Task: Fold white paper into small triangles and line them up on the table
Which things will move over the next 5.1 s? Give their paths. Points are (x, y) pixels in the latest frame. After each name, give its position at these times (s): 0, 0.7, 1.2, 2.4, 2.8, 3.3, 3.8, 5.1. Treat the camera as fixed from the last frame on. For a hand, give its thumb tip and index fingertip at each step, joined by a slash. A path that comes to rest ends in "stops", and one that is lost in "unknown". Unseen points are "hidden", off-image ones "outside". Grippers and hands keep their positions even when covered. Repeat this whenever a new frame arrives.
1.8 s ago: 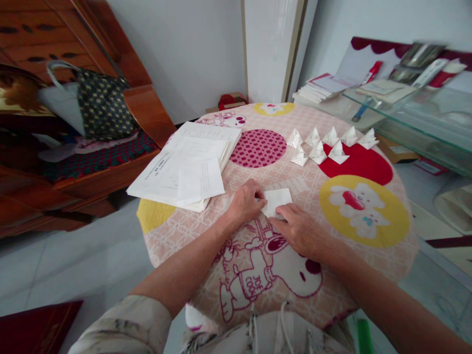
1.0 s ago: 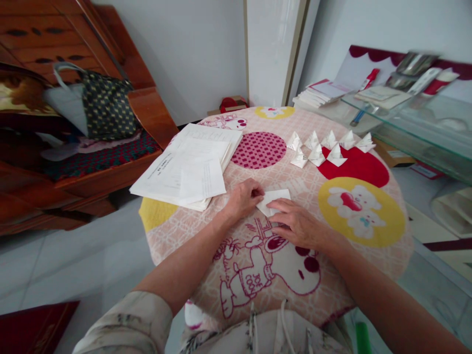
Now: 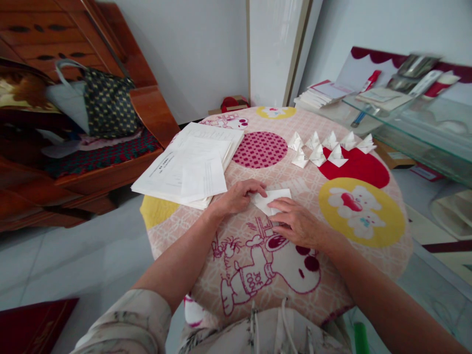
left hand: (247, 198)/(266, 197) (255, 201)/(269, 201) (254, 200)/(268, 201) (267, 217)/(271, 214) (267, 217)/(272, 220) (267, 218)/(277, 217) stops
right hand: (274, 228)/(271, 228) (265, 223)/(264, 219) (278, 224)/(280, 230) (286, 206)/(285, 211) (278, 203)/(279, 209) (275, 201)/(275, 206) (278, 200)/(274, 198) (279, 223)/(277, 230)

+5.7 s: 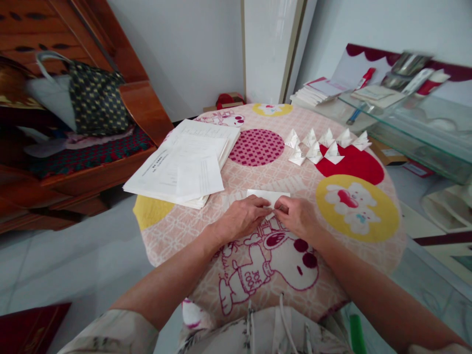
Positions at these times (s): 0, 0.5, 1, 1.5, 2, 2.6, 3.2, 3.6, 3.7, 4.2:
right hand: (276, 210)/(276, 212) (291, 202)/(289, 204) (292, 198)/(290, 199) (280, 213)/(272, 217) (278, 196)/(275, 193) (280, 195)/(277, 193) (283, 195)/(280, 200) (284, 194)/(279, 200) (282, 195)/(278, 200) (280, 197)/(277, 202)

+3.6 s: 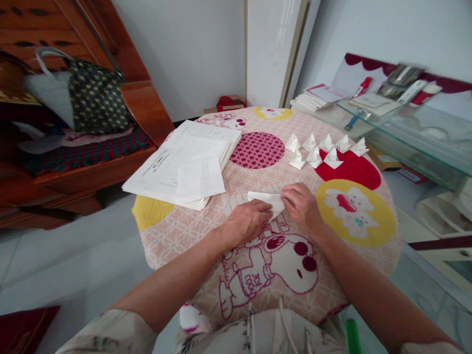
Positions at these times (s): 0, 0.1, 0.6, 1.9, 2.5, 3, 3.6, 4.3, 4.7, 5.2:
left hand: (269, 220)/(272, 220) (269, 220)/(272, 220) (270, 220)/(271, 220) (265, 221)/(270, 210) (266, 221)/(265, 213) (266, 222)/(266, 212) (265, 222)/(264, 209) (252, 203)/(252, 206) (262, 199)/(259, 202) (255, 201)/(252, 204)
right hand: (284, 197)/(279, 203) (283, 198)/(278, 203) (280, 200)/(277, 205) (284, 207)/(276, 210) (277, 205)/(272, 209) (277, 204)/(274, 210) (280, 200)/(280, 203) (280, 199)/(276, 187) (278, 200)/(272, 187) (278, 201)/(279, 204)

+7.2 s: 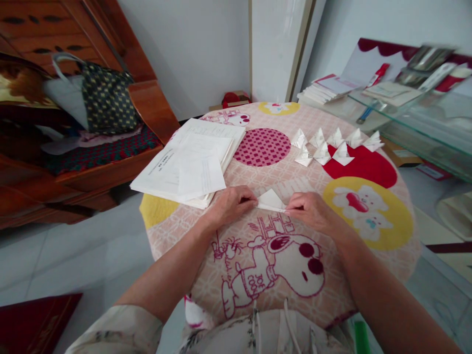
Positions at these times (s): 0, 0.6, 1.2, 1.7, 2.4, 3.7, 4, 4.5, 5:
left hand: (255, 202)/(255, 207) (251, 199)/(250, 203) (252, 199)/(250, 203) (252, 198)/(250, 202) (252, 199)/(250, 201) (259, 217)/(275, 208) (259, 216)/(271, 208) (259, 215)/(268, 209) (262, 211)/(268, 209)
right hand: (285, 211)/(292, 221) (284, 206)/(290, 215) (284, 206)/(291, 214) (287, 206)/(290, 214) (286, 206)/(288, 213) (287, 202)/(283, 204) (278, 207)/(274, 208) (290, 210)/(287, 212) (274, 205)/(274, 205)

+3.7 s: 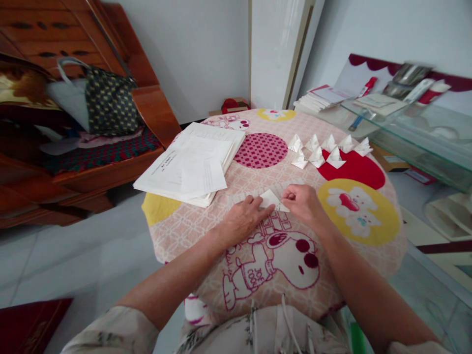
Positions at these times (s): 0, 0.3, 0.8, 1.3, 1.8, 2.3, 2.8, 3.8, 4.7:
left hand: (258, 216)/(273, 207) (258, 215)/(269, 207) (258, 214)/(266, 208) (261, 210)/(266, 209) (262, 204)/(262, 193) (260, 205)/(259, 204) (261, 203)/(261, 203) (274, 188)/(266, 196) (276, 192)/(273, 195)
right hand: (285, 201)/(281, 203) (275, 206)/(272, 207) (287, 209)/(284, 211) (272, 204)/(272, 205) (276, 204)/(276, 199) (275, 207)/(285, 209) (279, 207)/(285, 210) (282, 192)/(283, 197) (282, 192)/(277, 199)

